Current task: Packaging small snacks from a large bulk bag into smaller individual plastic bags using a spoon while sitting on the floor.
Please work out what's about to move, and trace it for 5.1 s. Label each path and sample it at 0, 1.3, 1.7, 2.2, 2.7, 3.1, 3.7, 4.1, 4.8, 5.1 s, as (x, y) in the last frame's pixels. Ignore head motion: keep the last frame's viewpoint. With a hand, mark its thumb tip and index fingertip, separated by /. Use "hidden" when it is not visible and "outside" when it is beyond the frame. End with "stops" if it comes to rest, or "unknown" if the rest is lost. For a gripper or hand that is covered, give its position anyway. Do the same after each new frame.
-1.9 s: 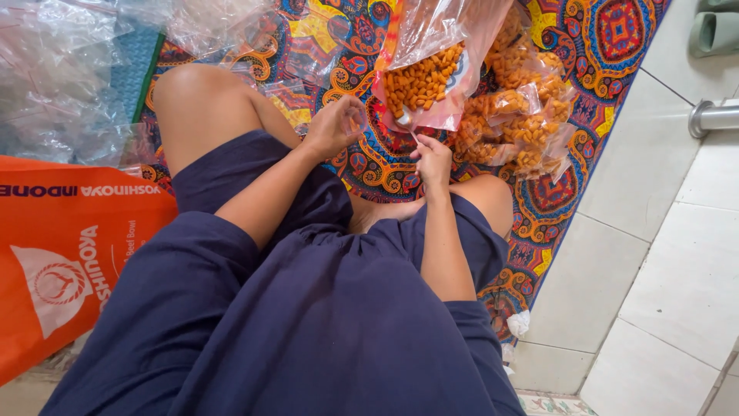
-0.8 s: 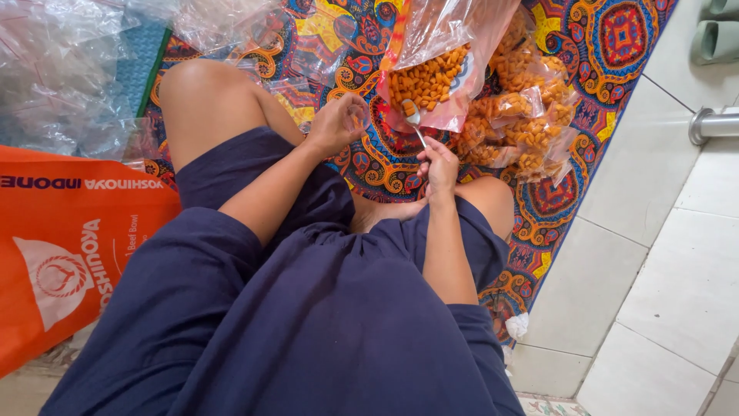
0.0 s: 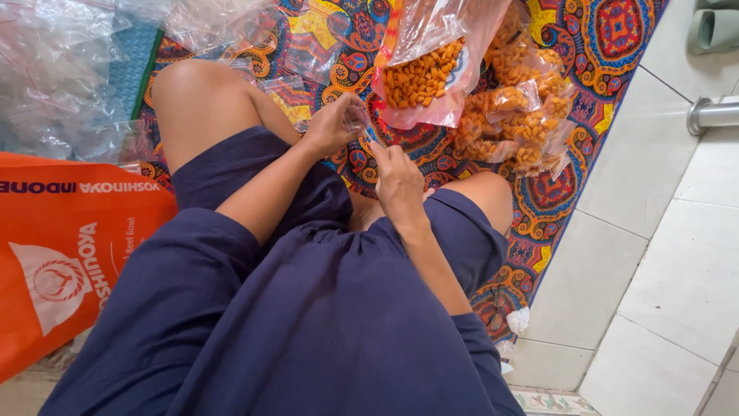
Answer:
metal spoon: (366, 133) (410, 123) (418, 125) (382, 132) (421, 123) (404, 122) (412, 126) (388, 121) (424, 102) (416, 113)
right hand: (387, 162)/(372, 143) (422, 141)/(421, 131) (433, 147)/(431, 135) (403, 162)/(395, 143) (426, 147)/(425, 130) (416, 142)/(415, 130) (431, 152)/(428, 137) (412, 155)/(401, 135) (426, 136)/(425, 116) (423, 144)/(420, 126)

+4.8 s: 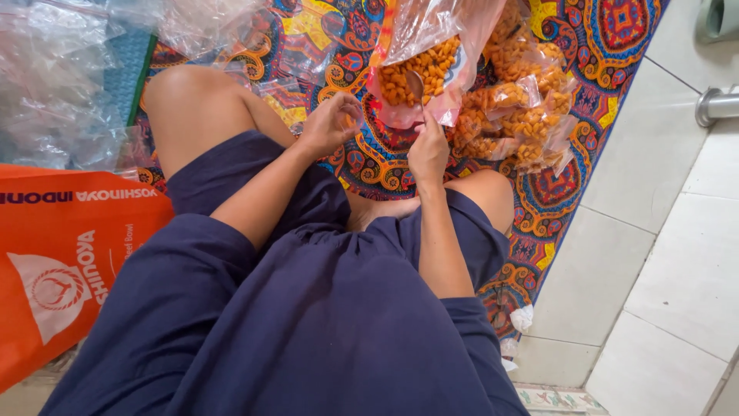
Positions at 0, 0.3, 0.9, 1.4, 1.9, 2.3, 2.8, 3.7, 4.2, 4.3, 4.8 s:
metal spoon: (419, 97) (411, 109) (408, 121) (403, 124) (409, 115) (409, 119) (397, 118) (378, 130) (417, 112) (415, 112) (401, 116)
left hand: (357, 136)/(357, 109) (357, 136)/(358, 108) (356, 138)/(356, 110) (358, 140)/(358, 108) (357, 140)/(356, 110) (356, 138)/(356, 109) (356, 137)/(357, 109) (358, 137)/(356, 106) (357, 137)/(357, 108) (358, 138)/(358, 108) (369, 127)/(369, 100)
right hand: (423, 132)/(421, 111) (420, 140)/(417, 121) (419, 139)/(417, 127) (422, 151)/(419, 134) (420, 152)/(414, 131) (415, 148)/(414, 130) (408, 139)/(408, 128) (401, 161)/(394, 143) (424, 141)/(423, 122) (422, 138)/(419, 120) (417, 137)/(414, 124)

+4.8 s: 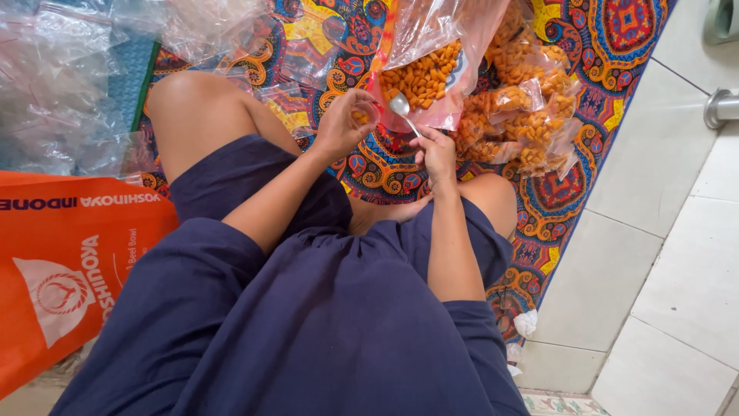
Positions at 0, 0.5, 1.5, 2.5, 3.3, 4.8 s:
metal spoon: (406, 118) (408, 122) (409, 118) (435, 120) (408, 110) (416, 98)
small clear zip bag of snacks: (361, 116) (374, 112) (364, 118) (377, 106) (368, 112) (366, 117)
right hand: (422, 139)/(419, 126) (433, 154)/(425, 135) (423, 138)/(418, 126) (448, 146)/(441, 135) (424, 132)/(420, 118) (422, 124)/(417, 105)

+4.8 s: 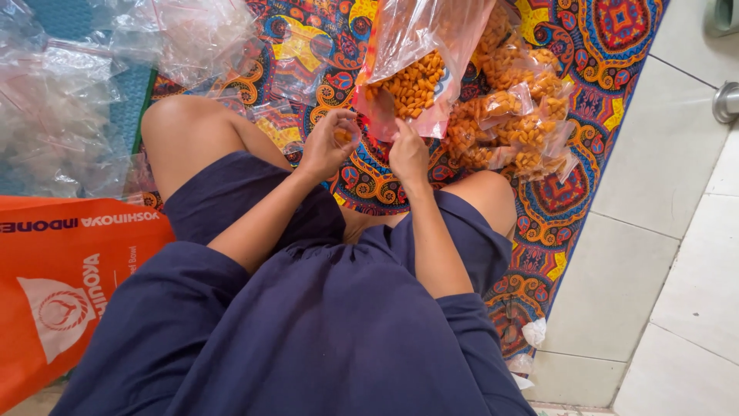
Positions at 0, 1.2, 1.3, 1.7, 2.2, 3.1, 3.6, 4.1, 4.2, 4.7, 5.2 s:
metal spoon: (393, 112) (391, 135) (384, 135) (402, 120) (382, 120) (383, 132) (370, 141) (398, 115) (396, 112) (393, 116) (389, 127)
small clear zip bag of snacks: (344, 134) (351, 129) (354, 128) (347, 125) (339, 125) (361, 125) (358, 128) (344, 122) stops
left hand: (355, 147)/(354, 118) (361, 144)/(358, 109) (362, 144)/(359, 108) (355, 141)/(352, 106) (350, 141)/(348, 104) (369, 139)/(367, 103) (366, 139)/(367, 107) (359, 135)/(353, 101) stops
right hand: (400, 137)/(395, 118) (418, 161)/(409, 146) (410, 165)/(399, 147) (416, 148)/(410, 127) (394, 138)/(392, 125) (410, 163)/(396, 145) (404, 170)/(384, 150) (408, 143)/(403, 122) (403, 140)/(401, 120) (401, 146)/(398, 125) (402, 146)/(396, 136)

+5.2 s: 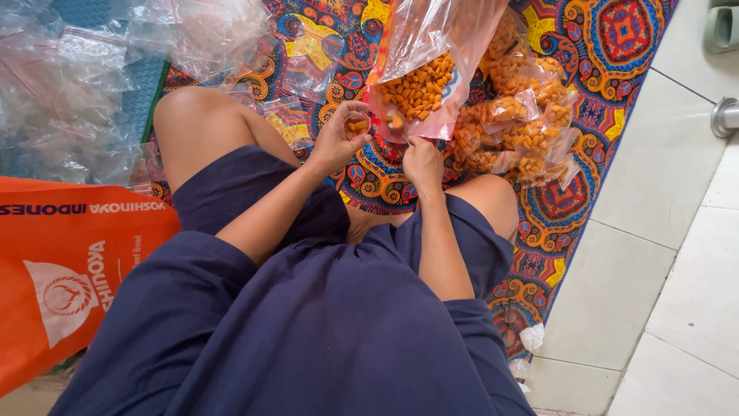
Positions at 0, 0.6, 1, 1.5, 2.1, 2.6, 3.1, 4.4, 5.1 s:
metal spoon: (401, 128) (405, 124) (405, 138) (414, 132) (461, 161) stops
small clear zip bag of snacks: (357, 126) (361, 123) (369, 117) (372, 117) (414, 128) (420, 133) (421, 147) (438, 171) (441, 182)
left hand: (370, 138)/(366, 105) (373, 138)/(371, 102) (378, 133)/(378, 95) (383, 133)/(384, 99) (412, 146)/(442, 112) (422, 138)/(420, 118) (416, 139)/(418, 130) (451, 184)/(453, 145) (450, 181)/(444, 178)
right hand: (412, 148)/(406, 139) (418, 141)/(417, 127) (431, 156)/(424, 138) (423, 152)/(418, 127) (401, 147)/(408, 127) (402, 139)/(424, 126) (437, 140)/(427, 138) (478, 174)/(471, 169) (474, 186)/(468, 179)

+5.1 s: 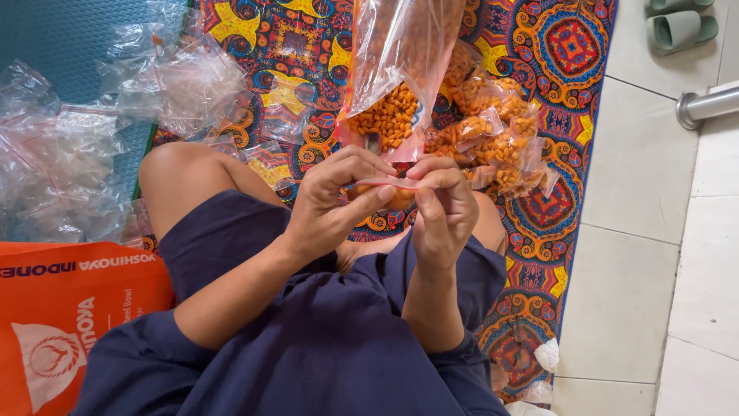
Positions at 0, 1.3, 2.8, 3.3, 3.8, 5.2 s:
small clear zip bag of snacks: (388, 193) (395, 206) (459, 260) (445, 248) (477, 243) hidden
small empty clear zip bag: (269, 166) (269, 166) (269, 166) (269, 166) (269, 166) (355, 168)
left hand: (392, 189)/(388, 188) (400, 212)/(400, 208) (340, 407)/(442, 386) unknown
right hand: (418, 192)/(416, 188) (399, 207)/(402, 204) (505, 269)/(509, 266) (484, 256)/(486, 254) (521, 233)/(514, 237) (401, 169)/(384, 156)

